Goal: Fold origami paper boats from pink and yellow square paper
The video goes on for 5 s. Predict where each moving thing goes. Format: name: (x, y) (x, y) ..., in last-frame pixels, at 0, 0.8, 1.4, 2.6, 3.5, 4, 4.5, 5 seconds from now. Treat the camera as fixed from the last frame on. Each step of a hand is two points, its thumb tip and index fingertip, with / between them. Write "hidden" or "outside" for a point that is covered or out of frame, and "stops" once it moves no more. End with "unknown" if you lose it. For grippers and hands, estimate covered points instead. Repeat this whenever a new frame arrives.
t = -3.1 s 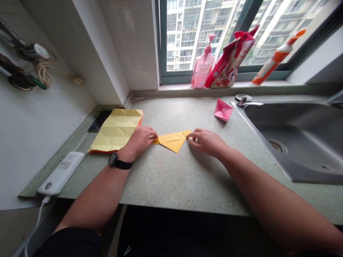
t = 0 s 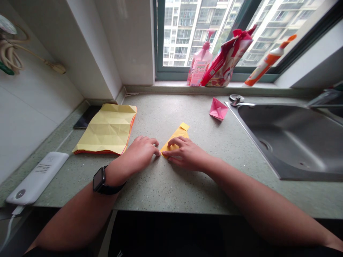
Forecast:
folded yellow origami paper: (176, 139) (176, 139) (177, 138) (179, 140) (178, 138) (173, 131) (168, 146) (167, 144)
left hand: (151, 153)/(159, 159) (164, 153)/(169, 153) (165, 156)/(169, 157) (166, 156)/(168, 159) (167, 160)/(170, 146) (160, 132)/(161, 133) (156, 134)/(155, 121) (185, 169)/(177, 158)
right hand: (168, 160)/(162, 157) (173, 154)/(172, 155) (175, 154)/(171, 155) (188, 126)/(185, 125) (186, 137)/(182, 127) (194, 122)/(193, 121) (185, 135)/(180, 130) (181, 147)/(171, 148)

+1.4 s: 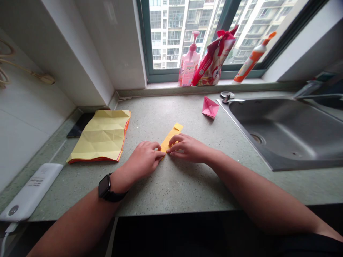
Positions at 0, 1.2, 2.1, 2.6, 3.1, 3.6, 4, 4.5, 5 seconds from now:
folded yellow origami paper: (171, 139) (174, 141) (172, 139) (166, 133) (163, 148) (163, 145) (163, 138) stops
left hand: (161, 158)/(165, 159) (162, 158)/(164, 160) (163, 162)/(164, 148) (153, 135)/(154, 136) (150, 137)/(148, 123) (181, 170)/(173, 159) (163, 154)/(161, 154) (161, 148)/(159, 153) (161, 147)/(161, 150)
right hand: (171, 155)/(167, 156) (182, 127)/(178, 125) (180, 137)/(176, 128) (186, 122)/(185, 121) (179, 135)/(174, 131) (176, 147)/(167, 149) (175, 144)/(170, 144) (172, 150)/(164, 148) (173, 150)/(163, 152)

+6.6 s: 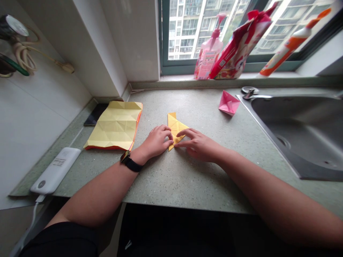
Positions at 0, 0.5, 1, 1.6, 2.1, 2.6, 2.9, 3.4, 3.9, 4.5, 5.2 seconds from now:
folded yellow origami paper: (176, 130) (176, 129) (176, 129) (176, 129) (176, 129) (176, 129) (176, 130) (176, 130) (179, 131) (179, 137) (173, 135)
left hand: (171, 141)/(171, 144) (172, 141)/(172, 144) (171, 141)/(173, 143) (171, 141)/(172, 143) (172, 142)/(172, 143) (174, 144)/(172, 143) (173, 147)/(172, 145) (171, 147)/(172, 144) (159, 137)/(167, 136) (173, 144)/(171, 136) (170, 145)/(178, 140)
right hand: (187, 147)/(173, 148) (185, 149)/(170, 151) (185, 150)/(169, 153) (183, 153)/(168, 154) (187, 148)/(171, 150) (191, 143)/(176, 144) (191, 143)/(176, 144) (191, 140)/(178, 134) (182, 145)/(179, 144) (205, 131)/(192, 127) (190, 136)/(187, 139)

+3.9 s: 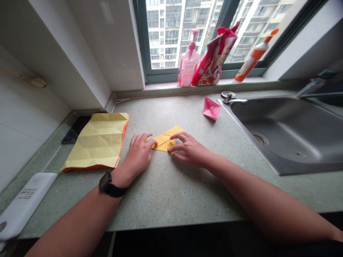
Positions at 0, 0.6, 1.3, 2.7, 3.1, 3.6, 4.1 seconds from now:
folded yellow origami paper: (167, 140) (168, 145) (161, 144) stops
left hand: (148, 148)/(156, 146) (162, 155)/(160, 146) (159, 156)/(167, 150) (171, 164)/(175, 154) (171, 164)/(174, 154) (171, 163)/(173, 154) (177, 165)/(177, 151)
right hand: (171, 155)/(168, 153) (192, 137)/(180, 135) (178, 144)/(176, 147) (175, 148)/(172, 143) (174, 149)/(173, 138) (179, 144)/(175, 134) (177, 148)/(174, 135)

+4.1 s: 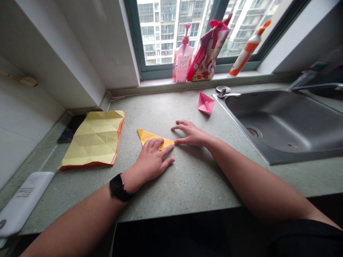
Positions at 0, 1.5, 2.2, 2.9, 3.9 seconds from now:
folded yellow origami paper: (155, 141) (155, 141) (155, 142) (165, 152) (166, 151)
left hand: (173, 159)/(173, 146) (165, 155)/(166, 155) (149, 143)/(146, 134) (163, 164)/(164, 140) (163, 162)/(165, 141)
right hand: (173, 143)/(170, 131) (173, 145)/(173, 128) (173, 144)/(170, 134) (170, 133)/(166, 133) (169, 133)/(168, 132)

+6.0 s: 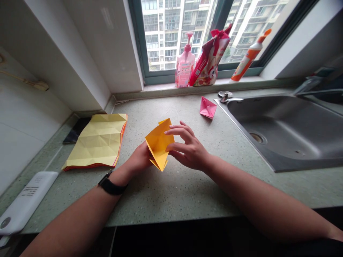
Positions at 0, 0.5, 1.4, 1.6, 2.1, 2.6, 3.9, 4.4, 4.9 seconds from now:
folded yellow origami paper: (160, 143) (158, 140) (163, 150) (164, 150) (164, 140) (161, 147) (161, 150) (163, 150) (165, 151)
left hand: (166, 156)/(165, 143) (157, 144)/(156, 136) (154, 143)/(156, 139) (152, 141)/(153, 141) (162, 151)/(152, 124) (161, 150)/(163, 149) (175, 182)/(180, 159) (168, 163)/(175, 158) (170, 156)/(165, 137)
right hand: (166, 151)/(167, 154) (172, 142)/(171, 145) (173, 140)/(171, 144) (174, 140)/(172, 143) (178, 135)/(175, 138) (172, 143)/(170, 145) (163, 149)/(158, 140) (165, 148)/(159, 139) (163, 150)/(160, 137)

